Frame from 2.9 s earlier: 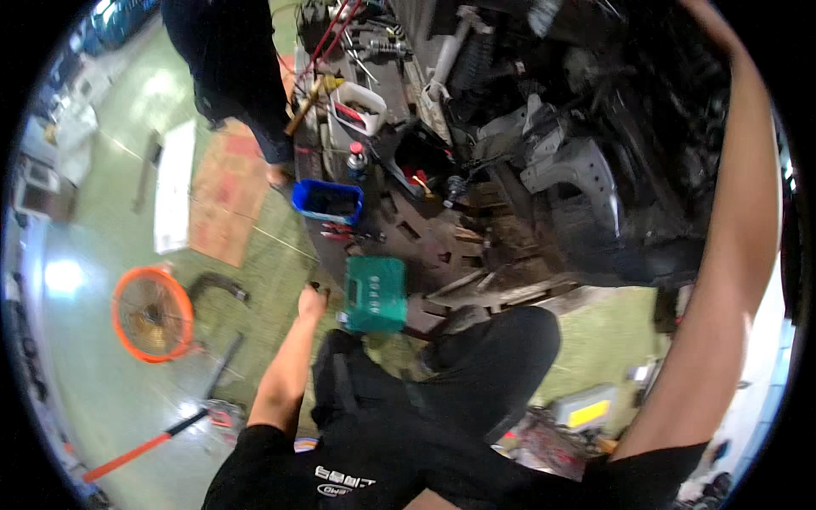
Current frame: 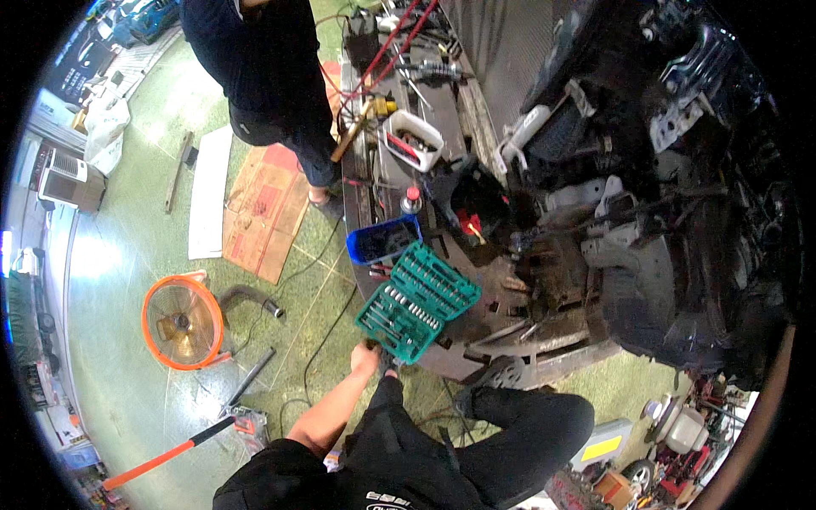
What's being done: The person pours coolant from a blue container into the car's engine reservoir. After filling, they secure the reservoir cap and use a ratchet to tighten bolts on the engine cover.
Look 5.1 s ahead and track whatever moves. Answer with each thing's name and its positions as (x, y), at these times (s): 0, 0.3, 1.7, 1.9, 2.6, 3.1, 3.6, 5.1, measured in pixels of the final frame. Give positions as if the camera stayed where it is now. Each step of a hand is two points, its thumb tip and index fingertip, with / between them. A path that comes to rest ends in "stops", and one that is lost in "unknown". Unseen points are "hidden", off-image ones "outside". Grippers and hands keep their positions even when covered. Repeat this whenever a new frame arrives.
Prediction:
ratchet wrench with green and black grip: hidden hidden hidden hidden hidden hidden (379, 23) (162, 84)
black-handled socket driver: (371, 344) (375, 345) (184, 247) (163, 201) (161, 128) (163, 123) (178, 80) (170, 42)
left hand: (378, 346)/(375, 346) (383, 346)/(379, 346) (178, 238)/(188, 239) (160, 190)/(169, 191) (162, 120)/(169, 123) (165, 113)/(169, 119) (184, 74)/(184, 80) (187, 22)/(188, 32)

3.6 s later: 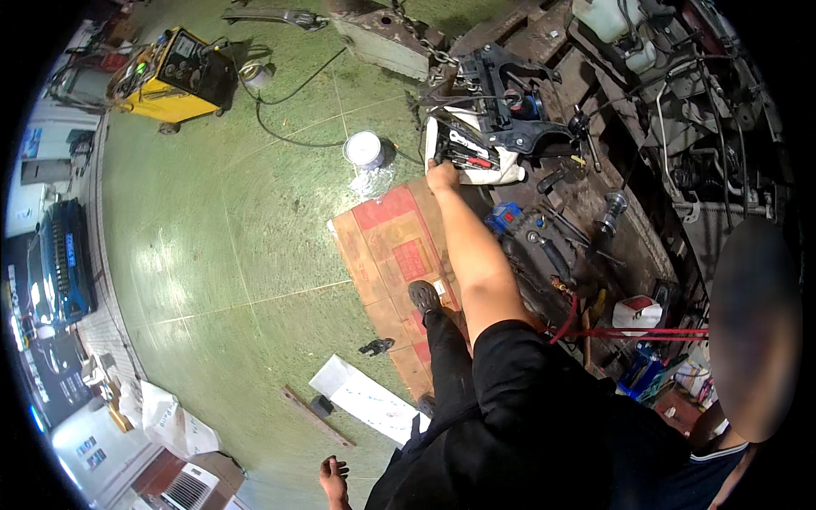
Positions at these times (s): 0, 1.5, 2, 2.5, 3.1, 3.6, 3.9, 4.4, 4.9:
ratchet wrench with green and black grip: (441, 148) outside outside outside (660, 484) (681, 457) (683, 450) (713, 432) (710, 437)
black-handled socket driver: (338, 469) outside outside (627, 508) (680, 467) (682, 443) (671, 438) (692, 438) (698, 446)
small chrome socket: hidden outside outside (647, 495) (694, 452) (698, 425) (682, 423) (711, 416) (708, 432)
left hand: (331, 459)/(334, 457) outside outside (646, 495)/(649, 494) (695, 452)/(695, 451) (698, 425)/(697, 424) (682, 421)/(684, 422) (710, 420)/(709, 415) (709, 434)/(708, 429)
right hand: (426, 160)/(444, 163) outside outside outside/(614, 507) (663, 477)/(671, 468) (676, 462)/(677, 459) (675, 460)/(678, 455) (708, 438)/(713, 429) (706, 440)/(715, 431)

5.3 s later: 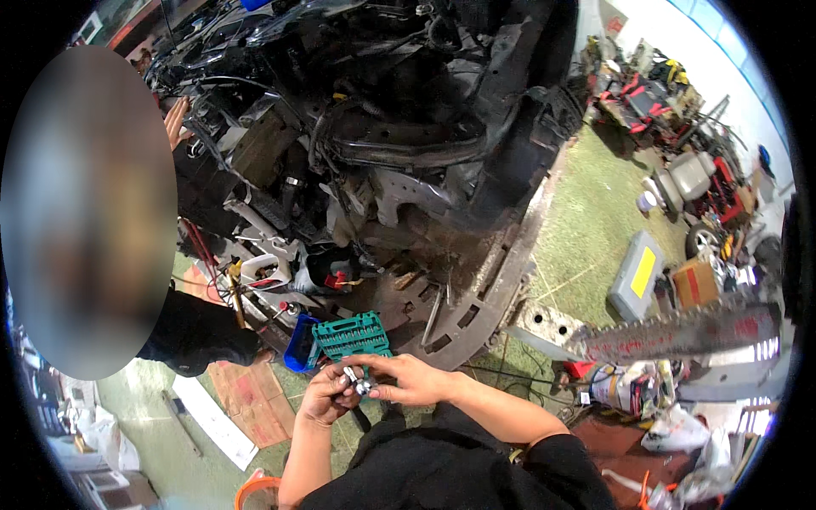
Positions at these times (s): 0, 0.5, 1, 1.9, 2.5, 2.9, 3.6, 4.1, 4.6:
ratchet wrench with green and black grip: (380, 386) (407, 345) (405, 346) (375, 286) hidden hidden hidden hidden hidden
black-handled socket driver: (357, 408) (393, 383) (380, 389) (345, 338) hidden hidden hidden (163, 147) (172, 139)
small chrome socket: (348, 372) (374, 338) (358, 318) (319, 267) hidden hidden hidden hidden hidden
left hand: (341, 377)/(356, 372) (373, 340)/(378, 340) (369, 340)/(374, 344) (306, 265)/(333, 274) (228, 63)/(211, 74) (229, 65)/(211, 75) (227, 66)/(213, 76) (222, 66)/(211, 71) (225, 66)/(213, 78)
right hand: (370, 395)/(348, 358) (402, 359)/(377, 323) (394, 355)/(371, 325) (384, 304)/(368, 266) (357, 16)/(372, 12) (324, 15)/(334, 8) (321, 14)/(327, 9) (356, 35)/(362, 31) (327, 16)/(332, 8)

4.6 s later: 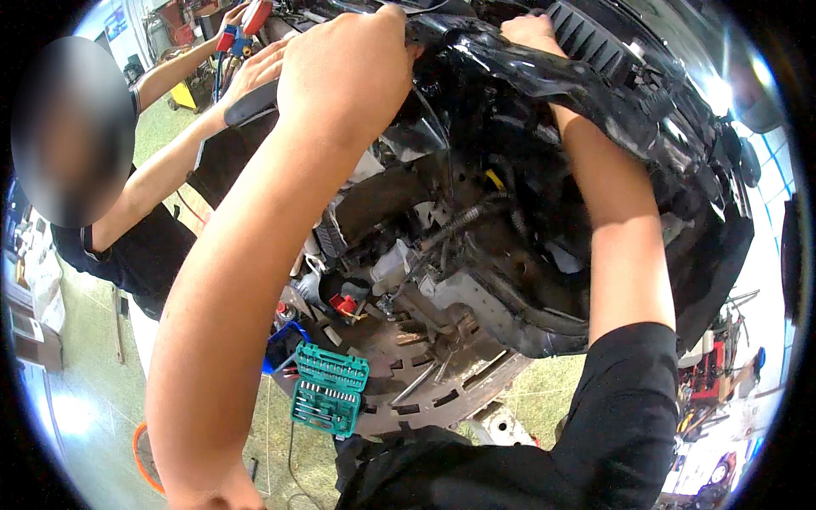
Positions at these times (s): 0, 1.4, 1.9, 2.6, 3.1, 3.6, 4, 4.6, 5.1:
ratchet wrench with green and black grip: hidden hidden hidden (554, 348) (383, 464) (347, 456) (394, 469) (394, 468) (400, 467)
black-handled socket driver: (261, 99) hidden hidden (311, 263) (368, 448) (330, 453) (381, 463) (382, 461) (388, 460)
small chrome socket: hidden hidden hidden hidden hidden (322, 422) (323, 393) (322, 392) hidden

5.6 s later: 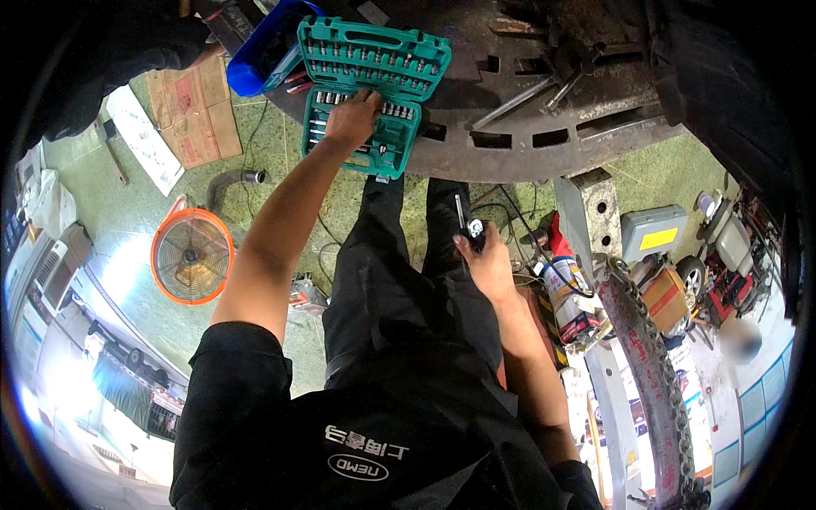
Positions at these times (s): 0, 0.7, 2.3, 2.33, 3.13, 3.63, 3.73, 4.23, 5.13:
ratchet wrench with green and black grip: (478, 237) (472, 235) (482, 234) (482, 234) (484, 229) (462, 295) (459, 306) (462, 372) (634, 376)
black-handled socket driver: (462, 222) (455, 221) (465, 219) (465, 219) (463, 211) (415, 270) (412, 283) (429, 354) (574, 379)
small chrome socket: (379, 107) (379, 107) (360, 104) (360, 104) (368, 127) (356, 268) (349, 309) (426, 428) hidden
left hand: (375, 112)/(376, 104) (356, 110)/(354, 122) (350, 102)/(353, 113) (350, 102)/(353, 114) (360, 112)/(367, 118) (350, 188)/(377, 174) (347, 207)/(374, 195) (406, 308)/(426, 302) (547, 399)/(545, 377)
right hand: (460, 237)/(477, 235) (454, 237)/(470, 236) (462, 235)/(478, 231) (462, 234)/(479, 230) (465, 232)/(481, 222) (429, 304)/(447, 267) (425, 317)/(444, 280) (443, 381)/(460, 353) (667, 372)/(659, 343)

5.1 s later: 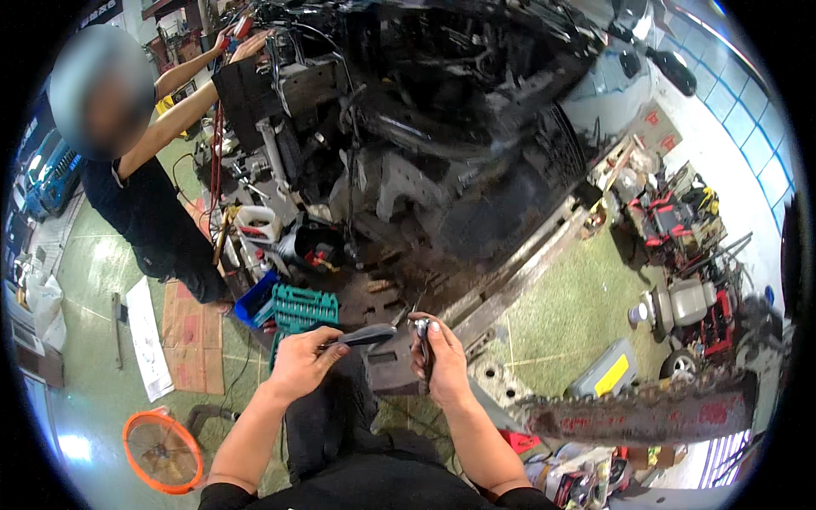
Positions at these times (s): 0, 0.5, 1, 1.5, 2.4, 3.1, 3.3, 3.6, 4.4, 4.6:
ratchet wrench with green and black grip: (426, 349) (403, 86) outside outside outside outside stops
black-handled socket driver: (357, 338) (315, 124) outside outside outside outside stops
left hand: (349, 352)/(342, 340) (288, 148)/(287, 174) outside outside outside (411, 11)/(404, 15) (409, 11)/(403, 14) outside/(419, 0) (457, 17)/(448, 27) (456, 17)/(448, 29)
right hand: (427, 323)/(407, 316) (387, 63)/(350, 100) outside outside outside outside outside outside outside outside

